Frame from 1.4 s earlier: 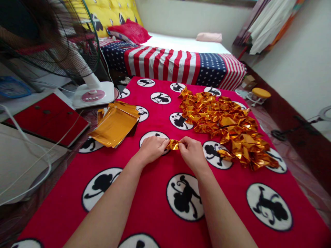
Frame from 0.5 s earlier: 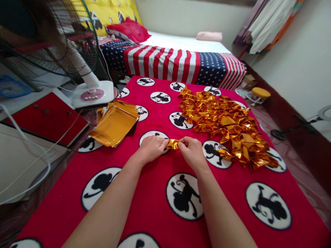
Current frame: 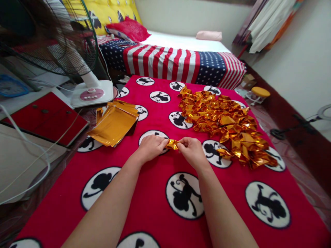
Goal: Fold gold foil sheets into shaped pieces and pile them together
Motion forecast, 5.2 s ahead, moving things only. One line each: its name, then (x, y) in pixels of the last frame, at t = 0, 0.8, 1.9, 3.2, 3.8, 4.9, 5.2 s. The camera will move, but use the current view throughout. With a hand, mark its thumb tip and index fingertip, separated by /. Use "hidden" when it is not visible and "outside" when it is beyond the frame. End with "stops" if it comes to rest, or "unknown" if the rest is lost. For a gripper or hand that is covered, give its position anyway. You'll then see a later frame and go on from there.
left hand: (169, 140)/(164, 149) (165, 139)/(164, 146) (167, 137)/(163, 147) (167, 136)/(162, 149) (167, 137)/(163, 147) (167, 136)/(163, 148) (166, 133)/(165, 143)
right hand: (179, 144)/(177, 147) (180, 146)/(180, 153) (178, 143)/(179, 152) (177, 143)/(180, 151) (176, 141)/(176, 146) (176, 139)/(176, 142) (179, 136)/(178, 138)

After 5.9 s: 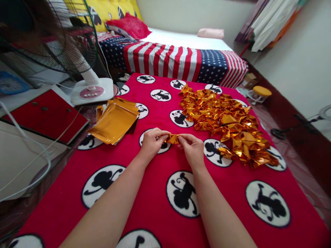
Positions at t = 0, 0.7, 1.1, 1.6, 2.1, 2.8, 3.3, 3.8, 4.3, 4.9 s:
small folded gold foil piece: (173, 139) (174, 140) (174, 140) (175, 140) (174, 140) (173, 135) (176, 134) (175, 134) (177, 130) (177, 136)
left hand: (168, 136)/(171, 134) (169, 137)/(170, 139) (168, 136)/(169, 139) (170, 135)/(168, 139) (168, 134)/(165, 143) (166, 130)/(162, 141) (167, 133)/(167, 128) (168, 133)/(170, 131) (167, 132)/(171, 132) (175, 142)/(175, 129)
right hand: (179, 136)/(177, 136) (179, 137)/(177, 140) (180, 137)/(177, 140) (180, 137)/(178, 139) (180, 137)/(178, 140) (183, 133)/(180, 137) (186, 133)/(184, 134) (183, 136)/(182, 135) stops

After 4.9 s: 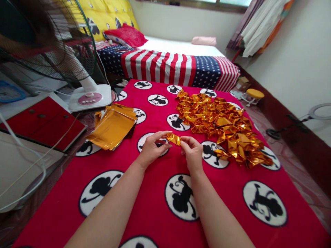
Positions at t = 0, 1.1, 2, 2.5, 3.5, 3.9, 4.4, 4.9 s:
small folded gold foil piece: (174, 139) (174, 138) (176, 139) (169, 153) (172, 141) (172, 144) (172, 145) (171, 143)
left hand: (172, 145)/(172, 133) (167, 134)/(168, 137) (168, 140)/(169, 140) (173, 148)/(173, 144) (165, 140)/(163, 148) (165, 142)/(165, 148) (164, 144)/(164, 149) (164, 137)/(164, 145)
right hand: (181, 140)/(180, 140) (184, 135)/(182, 143) (186, 138)/(184, 135) (174, 146)/(172, 137) (178, 141)/(179, 142) (178, 142)/(178, 141) (177, 144)/(176, 143) (175, 142)/(175, 143)

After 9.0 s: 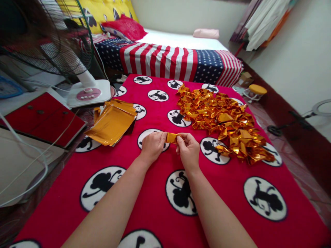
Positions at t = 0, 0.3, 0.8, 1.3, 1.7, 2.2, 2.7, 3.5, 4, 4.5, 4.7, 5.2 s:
small folded gold foil piece: (171, 138) (171, 138) (172, 138) (172, 138) (173, 138) (173, 138) (173, 139) (174, 136) (175, 136) (166, 126) (168, 118) (191, 121)
left hand: (165, 133)/(165, 140) (165, 132)/(164, 140) (166, 132)/(165, 140) (167, 132)/(166, 140) (167, 133)/(166, 141) (166, 131)/(167, 142) (168, 133)/(167, 142) (164, 132)/(162, 140) (168, 134)/(165, 140) (159, 128)/(162, 136) (161, 120)/(162, 123) (196, 128)/(194, 132)
right hand: (178, 137)/(177, 137) (178, 137)/(177, 137) (179, 136)/(176, 137) (180, 136)/(178, 137) (180, 135)/(177, 137) (181, 135)/(178, 138) (180, 135)/(178, 138) (184, 133)/(181, 139) (183, 133)/(180, 139) (183, 133)/(185, 131) (182, 134)/(183, 131) (169, 147)/(165, 145)

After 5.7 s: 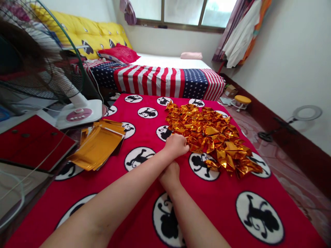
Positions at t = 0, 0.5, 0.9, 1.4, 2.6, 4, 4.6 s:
gold foil sheet with pale backing: (97, 147) (97, 147) (97, 146) (96, 144) (143, 150) (150, 159) (151, 159)
left hand: (187, 146)/(185, 148) (146, 137)/(147, 136) (111, 147)/(105, 137) (109, 146)/(111, 140) (141, 144)/(146, 145) (151, 164)/(150, 163) (149, 161)/(145, 162)
right hand: (159, 165)/(157, 165) (156, 163)/(151, 163) (155, 163)/(151, 164) (156, 163)/(152, 164) (161, 156)/(165, 143) (164, 160)/(161, 167) (165, 158)/(164, 162)

